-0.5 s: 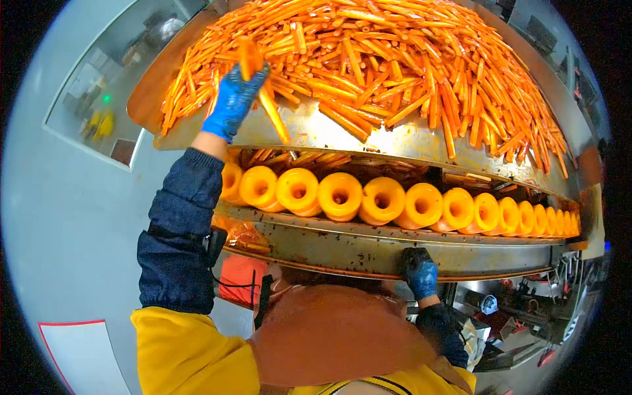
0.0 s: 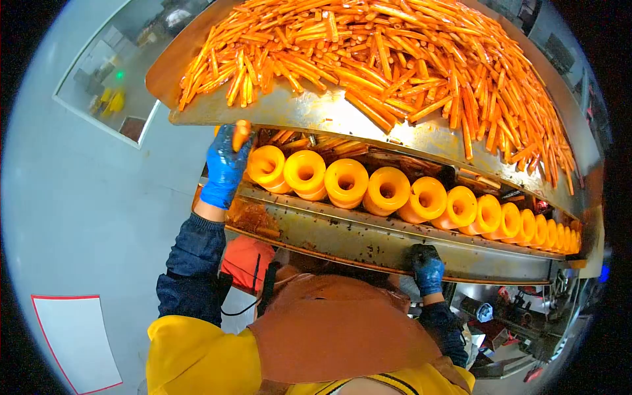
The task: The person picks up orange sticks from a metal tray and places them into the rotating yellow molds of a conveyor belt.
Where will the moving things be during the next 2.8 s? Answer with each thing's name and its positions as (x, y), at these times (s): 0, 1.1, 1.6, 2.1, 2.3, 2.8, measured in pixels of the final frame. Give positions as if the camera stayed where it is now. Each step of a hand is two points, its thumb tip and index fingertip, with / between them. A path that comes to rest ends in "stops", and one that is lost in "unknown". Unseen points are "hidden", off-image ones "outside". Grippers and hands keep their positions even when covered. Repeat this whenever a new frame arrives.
bunch of orange sticks: (241, 134) (193, 143) hidden hidden hidden hidden
bunch of orange sticks: (370, 111) (370, 111) (370, 111) (379, 113) (361, 89) (258, 78)
left hand: (250, 134)/(242, 126) (211, 132)/(211, 125) (296, 113)/(299, 93) (367, 116)/(379, 102) (348, 110)/(350, 85) (266, 63)/(271, 54)

